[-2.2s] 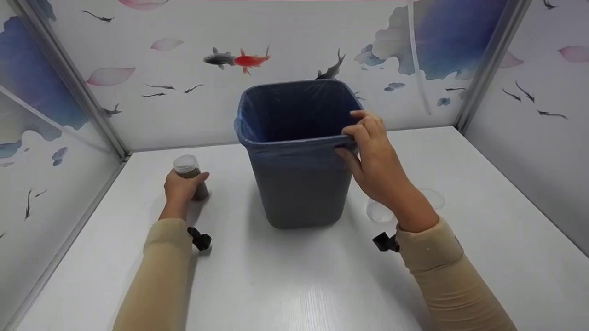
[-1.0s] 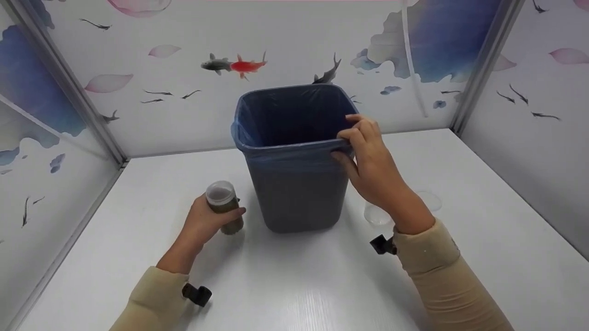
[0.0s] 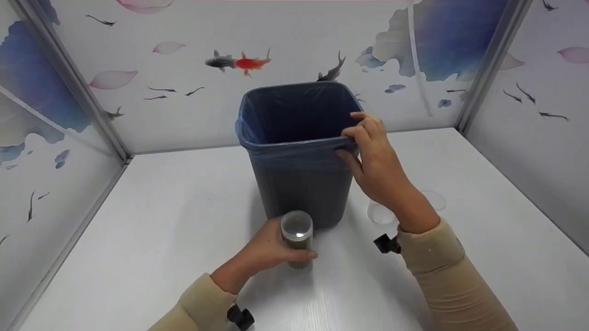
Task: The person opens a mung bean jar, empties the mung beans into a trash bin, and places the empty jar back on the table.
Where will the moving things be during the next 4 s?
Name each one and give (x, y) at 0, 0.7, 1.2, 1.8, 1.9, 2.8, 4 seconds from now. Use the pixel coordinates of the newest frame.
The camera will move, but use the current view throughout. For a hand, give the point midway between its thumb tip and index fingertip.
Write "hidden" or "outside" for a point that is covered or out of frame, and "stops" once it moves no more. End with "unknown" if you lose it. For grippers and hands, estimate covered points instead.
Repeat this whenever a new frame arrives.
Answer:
clear jar of mung beans: (298, 242) (309, 252) stops
clear round jar lid: (296, 224) (309, 236) stops
left hand: (317, 240) (328, 255) stops
right hand: (344, 145) (343, 145) (339, 157) (310, 234) (309, 235) (304, 237) (304, 238)

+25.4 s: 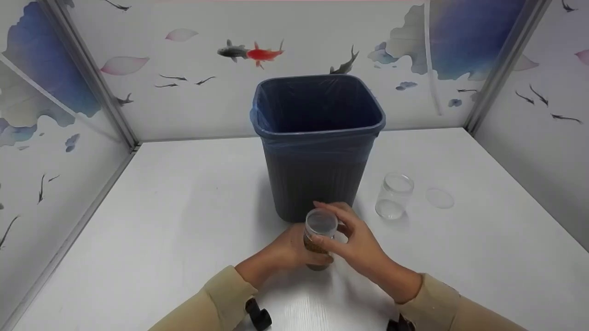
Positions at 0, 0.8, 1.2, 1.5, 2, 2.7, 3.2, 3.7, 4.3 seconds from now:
clear jar of mung beans: (318, 246) (317, 243) (310, 239) (306, 237) stops
clear round jar lid: (321, 222) (343, 205) (342, 225) (342, 245) (345, 251) stops
left hand: (337, 245) (334, 247) (327, 243) (324, 242) stops
right hand: (318, 221) (340, 206) (343, 229) (347, 244) (348, 254) (350, 246) (383, 178) (372, 133) (354, 136)

